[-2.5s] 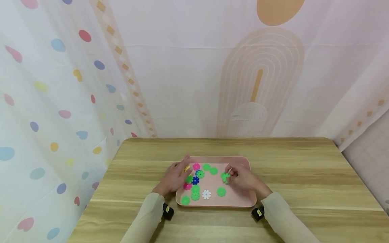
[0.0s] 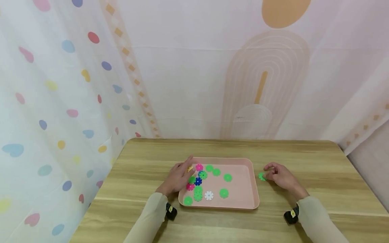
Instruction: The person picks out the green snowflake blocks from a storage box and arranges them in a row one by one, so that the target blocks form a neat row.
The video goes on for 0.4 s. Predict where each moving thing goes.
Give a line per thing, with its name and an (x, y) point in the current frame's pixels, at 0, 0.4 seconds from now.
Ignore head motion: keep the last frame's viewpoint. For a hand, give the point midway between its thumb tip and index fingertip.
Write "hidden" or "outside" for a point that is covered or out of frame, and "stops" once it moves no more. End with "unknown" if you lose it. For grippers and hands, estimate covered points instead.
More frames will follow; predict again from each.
right hand: (254, 171) (244, 160)

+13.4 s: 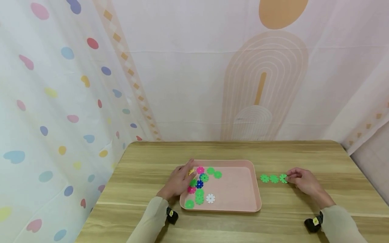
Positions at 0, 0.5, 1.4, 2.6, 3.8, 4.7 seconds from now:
right hand: (276, 177) (276, 177) (272, 171) (215, 170) (211, 175) (208, 175)

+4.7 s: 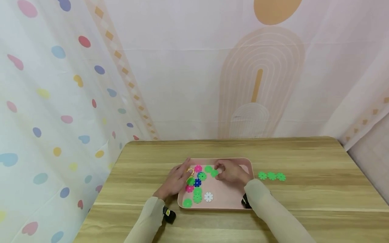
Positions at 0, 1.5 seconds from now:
green snowflake block: (215, 173) (225, 171)
right hand: (206, 173) (217, 168)

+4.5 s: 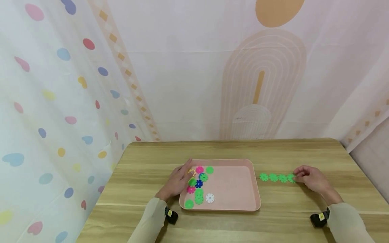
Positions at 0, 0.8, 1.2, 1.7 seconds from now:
right hand: (283, 175) (281, 170) (262, 163) (233, 160)

